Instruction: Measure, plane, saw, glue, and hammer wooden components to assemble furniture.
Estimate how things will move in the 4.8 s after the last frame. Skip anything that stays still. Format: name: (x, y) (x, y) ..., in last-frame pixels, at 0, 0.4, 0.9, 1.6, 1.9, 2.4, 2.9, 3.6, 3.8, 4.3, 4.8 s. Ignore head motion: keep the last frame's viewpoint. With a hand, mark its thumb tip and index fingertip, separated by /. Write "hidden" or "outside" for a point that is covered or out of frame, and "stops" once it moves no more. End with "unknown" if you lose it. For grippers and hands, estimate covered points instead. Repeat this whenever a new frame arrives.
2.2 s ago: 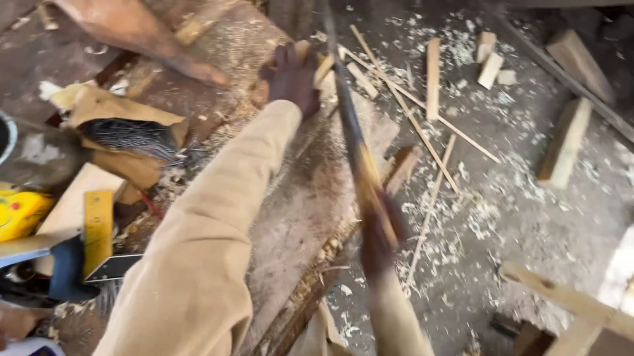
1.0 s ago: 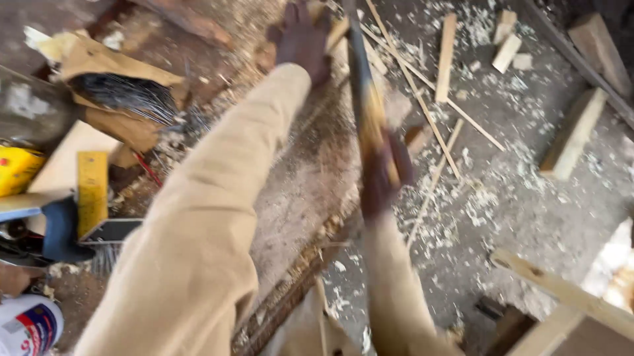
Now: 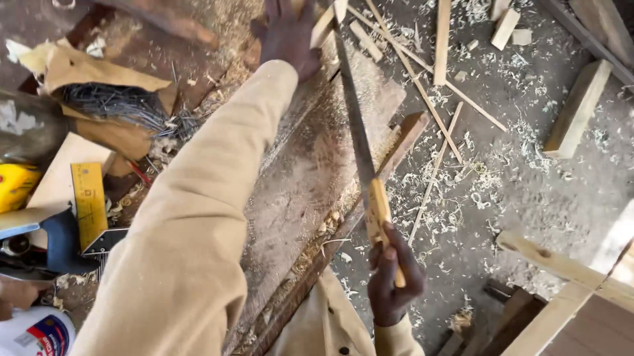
hand saw with yellow wooden handle: (361, 153) (344, 62) (350, 96) (432, 220) (427, 212) (426, 268) (429, 271) (440, 283) (440, 196) (433, 274) (424, 251)
short mitred wooden trim piece: (323, 27) (319, 22) (323, 35) (365, 99) (366, 108) hidden hidden hidden hidden (368, 102) hidden
left hand: (303, 50)/(311, 10) (303, 47)/(308, 2) (318, 62)/(315, 41) (341, 136)/(352, 101) (341, 131)/(350, 105) (346, 111)/(342, 114) (283, 122)/(284, 92) (312, 134)/(315, 103) (338, 138)/(343, 107) (346, 119)/(346, 97) (344, 152)/(348, 122)
right hand: (388, 227)/(386, 211) (368, 143)/(369, 125) (385, 166)/(380, 149) (415, 287)/(416, 261) (416, 261)/(415, 240) (421, 313)/(418, 292) (415, 315)/(417, 292) (427, 327)/(426, 305) (421, 243)/(421, 221) (421, 313)/(418, 288) (422, 273)/(419, 253)

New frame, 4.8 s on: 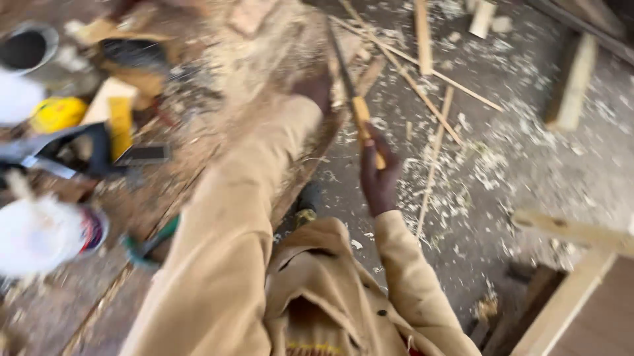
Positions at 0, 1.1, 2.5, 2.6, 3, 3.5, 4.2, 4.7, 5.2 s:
hand saw with yellow wooden handle: (349, 87) (270, 108) stops
short mitred wooden trim piece: hidden (175, 179) (582, 218) (607, 218) outside outside outside outside outside
red pencil: (162, 116) (174, 110) outside outside outside outside outside outside outside
left hand: (317, 83)/(318, 59) (165, 173)/(171, 155) (542, 217)/(536, 209) (557, 214)/(548, 208) outside outside outside outside outside
right hand: (369, 139)/(366, 125) (178, 115)/(193, 108) outside outside outside outside outside outside outside

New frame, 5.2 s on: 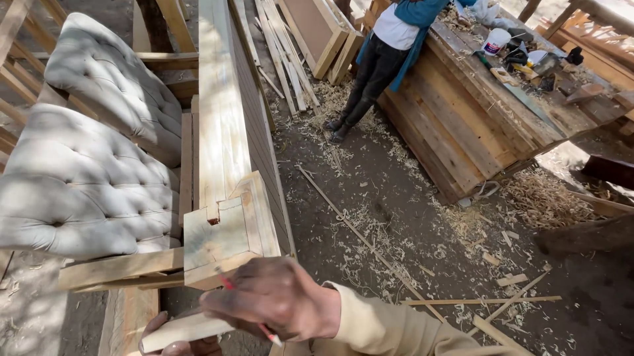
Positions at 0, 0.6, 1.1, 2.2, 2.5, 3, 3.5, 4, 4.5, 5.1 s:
short mitred wooden trim piece: (193, 330) (220, 287) (225, 284) stops
red pencil: (250, 311) (321, 269) (310, 274) (308, 276) (308, 275) (311, 277) (310, 277) (312, 264) stops
left hand: (174, 328)/(162, 309) (206, 302)/(175, 292) (207, 300)/(185, 283) (203, 296)/(179, 281) (195, 293)/(171, 271) (195, 289)/(187, 272) (198, 290)/(189, 273) (201, 287)/(177, 276) (197, 294)/(164, 285) (201, 294)/(172, 278)
right hand: (223, 321)/(205, 307) (283, 282)/(286, 253) (270, 278)/(281, 251) (275, 281)/(279, 252) (275, 275)/(279, 249) (276, 277)/(283, 250) (281, 271)/(285, 249) (285, 272)/(285, 246) (282, 272)/(276, 252) (283, 260)/(275, 255)

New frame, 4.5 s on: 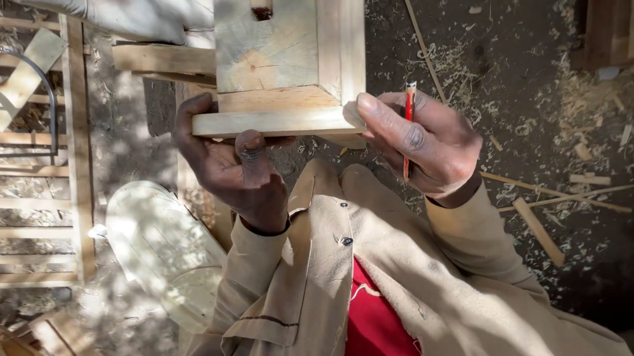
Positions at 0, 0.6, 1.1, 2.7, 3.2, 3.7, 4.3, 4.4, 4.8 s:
short mitred wooden trim piece: (277, 123) (282, 123) (303, 123) (270, 113) (248, 109) (224, 114) (196, 109) (199, 111) (264, 111)
red pencil: (408, 132) (412, 130) (438, 125) hidden hidden outside (302, 47) (305, 47) hidden
left hand: (247, 132)/(206, 106) (252, 135)/(216, 98) (267, 139)/(222, 104) (298, 126)/(204, 95) (273, 113)/(216, 88) (238, 110)/(202, 93) (216, 112)/(176, 97) (219, 113)/(178, 93) (285, 118)/(211, 89)
right hand: (366, 130)/(369, 100) (369, 110)/(363, 103) (413, 109)/(403, 95) unknown

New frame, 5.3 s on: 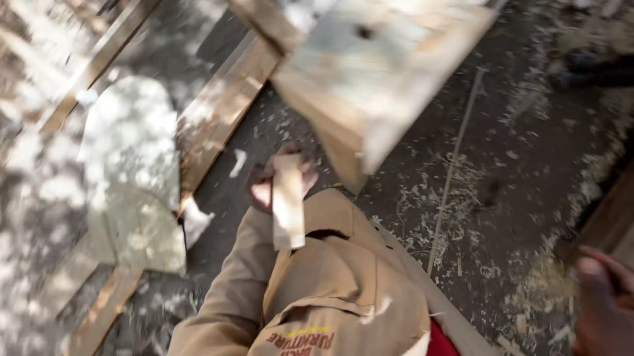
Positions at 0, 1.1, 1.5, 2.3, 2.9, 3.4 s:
short mitred wooden trim piece: (288, 201) outside outside outside outside outside
left hand: (273, 164)/(284, 149) outside outside outside outside outside
right hand: (580, 260)/(585, 247) outside outside outside outside outside

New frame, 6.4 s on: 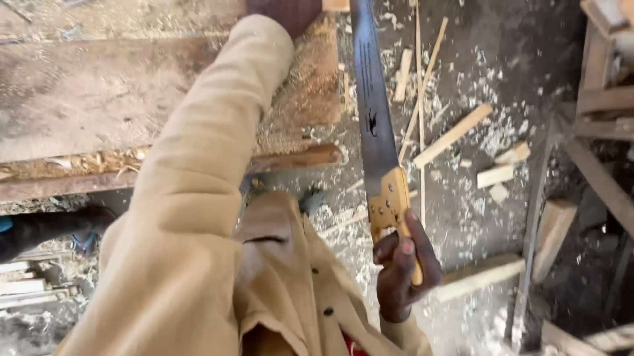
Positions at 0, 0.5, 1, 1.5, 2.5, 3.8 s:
hand saw with yellow wooden handle: (377, 138) (370, 151) (364, 136) (359, 85) outside (369, 114)
short mitred wooden trim piece: (327, 5) (320, 22) (318, 21) (320, 23) (322, 21) (324, 27)
left hand: (303, 8)/outside (309, 6)/(306, 5) (300, 10)/(297, 10) outside outside outside
right hand: (404, 229)/(401, 200) (398, 240)/(394, 211) (385, 225)/(387, 198) (383, 193)/(385, 164) (381, 72)/(376, 42) (400, 211)/(391, 185)

